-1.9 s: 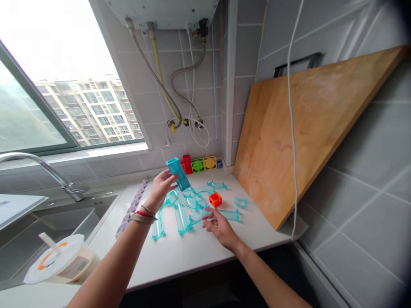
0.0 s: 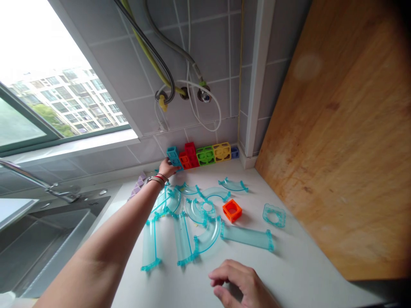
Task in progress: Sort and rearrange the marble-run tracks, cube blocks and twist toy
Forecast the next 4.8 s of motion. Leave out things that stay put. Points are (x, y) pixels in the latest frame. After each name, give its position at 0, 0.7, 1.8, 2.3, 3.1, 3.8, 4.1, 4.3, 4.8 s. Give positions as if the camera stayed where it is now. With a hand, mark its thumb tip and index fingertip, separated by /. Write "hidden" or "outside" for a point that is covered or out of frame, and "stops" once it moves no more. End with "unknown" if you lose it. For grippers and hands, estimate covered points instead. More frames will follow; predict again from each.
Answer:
left hand: (183, 167)/(176, 161) (183, 166)/(171, 156) (178, 166)/(170, 159) (179, 164)/(176, 162) (174, 166)/(173, 163) (175, 166)/(173, 160) unknown
right hand: (216, 290)/(207, 283) (216, 283)/(209, 276) (190, 182)/(188, 177) (188, 170)/(188, 166) (188, 165)/(188, 162) stops

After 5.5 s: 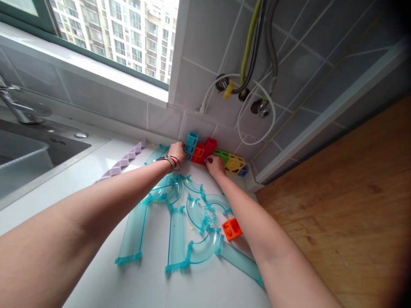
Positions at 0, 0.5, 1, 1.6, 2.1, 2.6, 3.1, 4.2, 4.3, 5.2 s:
orange cube block: (232, 229) (232, 229) (232, 229) (235, 222) (239, 227) (217, 157) (206, 136) (208, 132) (206, 133) (205, 136)
left hand: (189, 157)/(186, 150) (188, 159)/(187, 153) (198, 149)/(187, 133) (208, 215)/(213, 211) (209, 230)/(215, 228) (211, 239)/(216, 241) (208, 226)/(213, 220) (205, 221)/(213, 216) (205, 222)/(213, 219) (206, 225)/(213, 226)
right hand: (206, 160)/(205, 160) (209, 166)/(205, 165) (235, 188)/(232, 186) (243, 228)/(238, 220) (245, 235)/(246, 229) (224, 163)/(220, 148) (210, 138)/(205, 130) (205, 133)/(205, 127) (204, 135)/(204, 129) (202, 138)/(203, 130)

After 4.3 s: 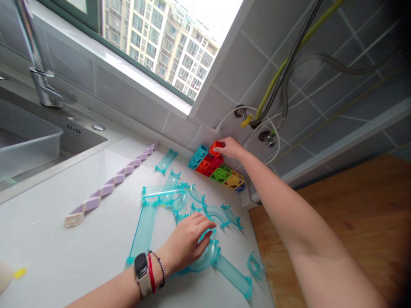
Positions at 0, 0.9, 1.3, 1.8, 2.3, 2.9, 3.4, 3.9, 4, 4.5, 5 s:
orange cube block: (216, 149) (214, 150) (214, 150) (214, 150) (212, 155) stops
left hand: (210, 233)/(217, 231) (211, 236)/(216, 238) (217, 239)/(218, 237) (210, 236)/(216, 239) stops
right hand: (215, 150)/(215, 145) (212, 152)/(213, 144) (212, 152)/(212, 145) (212, 152)/(212, 148) (211, 156)/(211, 153) (211, 158)/(210, 150) (208, 159)/(207, 152) (208, 159)/(209, 152) (207, 160)/(208, 152) (206, 162)/(208, 152) (219, 156)/(222, 150)

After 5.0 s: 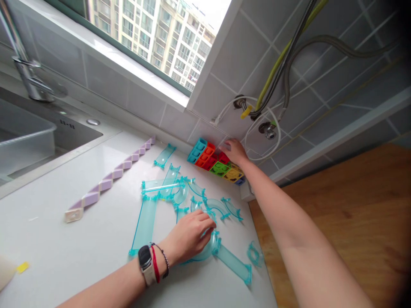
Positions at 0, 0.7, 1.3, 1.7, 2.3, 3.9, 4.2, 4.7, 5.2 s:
red cube block: (224, 148) (228, 154) (234, 151) (229, 155) (218, 153) stops
left hand: (210, 231)/(215, 233) (212, 230)/(216, 233) (211, 230)/(216, 233) (211, 230)/(215, 233) (211, 231)/(215, 233) (210, 231)/(215, 233) (210, 231)/(215, 234) (212, 232)/(215, 234) (195, 257)/(197, 250)
right hand: (218, 149)/(221, 144) (227, 161)/(229, 152) (226, 155)/(235, 151) (231, 146)/(229, 151) (218, 146)/(220, 154) (212, 159)/(217, 151) (216, 159)/(222, 150) (234, 280)/(229, 274) (225, 286)/(216, 282)

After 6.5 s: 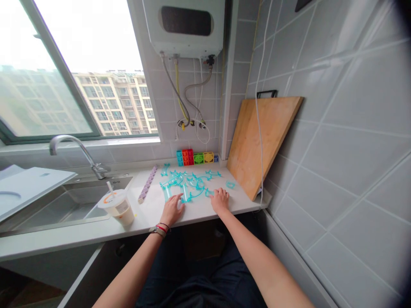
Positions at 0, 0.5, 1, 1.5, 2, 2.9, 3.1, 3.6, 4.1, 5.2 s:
straight translucent teal track: (213, 193) (215, 193) (197, 201) hidden hidden (213, 202) (214, 215) (209, 223) (208, 224) (212, 222)
straight translucent teal track: (186, 192) (186, 192) (186, 192) (183, 196) (183, 196) (188, 198) (201, 211) (209, 218) (211, 219) (214, 219)
left hand: (183, 204)/(185, 196) (186, 204)/(182, 204) (186, 203)/(181, 205) (180, 199)/(178, 205) (183, 202)/(178, 203) (180, 208)/(180, 207) (192, 227)/(193, 218) (198, 235)/(199, 226) (202, 238)/(202, 227) (209, 243)/(212, 238)
right hand: (212, 195)/(213, 193) (211, 192)/(213, 189) (196, 206)/(194, 194) (202, 199)/(201, 199) (204, 199)/(203, 194) (205, 196)/(211, 191) (215, 199)/(212, 198) (207, 204)/(208, 211) (207, 206)/(208, 211) (214, 203)/(212, 210)

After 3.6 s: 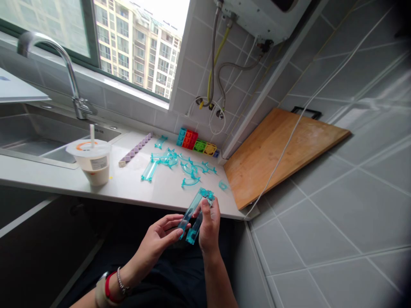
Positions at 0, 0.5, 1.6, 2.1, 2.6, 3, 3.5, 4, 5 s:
straight translucent teal track: (200, 221) (198, 222) (202, 220) (199, 205) (215, 194) (234, 188) (228, 174) (223, 168) (222, 167)
straight translucent teal track: (192, 211) (194, 213) (199, 215) (197, 200) (216, 190) (233, 187) (227, 172) (223, 167) (223, 165)
left hand: (182, 229)/(184, 218) (186, 234)/(187, 221) (191, 242)/(193, 236) (185, 221)/(184, 208) (202, 192)/(202, 185) (218, 171)/(222, 172) (212, 196)/(214, 193) (209, 198)/(211, 196) (211, 195)/(216, 191)
right hand: (206, 200)/(202, 207) (204, 201)/(201, 207) (215, 202)/(207, 208) (211, 201)/(219, 188) (227, 203)/(228, 187) (236, 196)/(243, 194) (227, 179)/(235, 179) (222, 171)/(230, 170) (222, 172)/(223, 171)

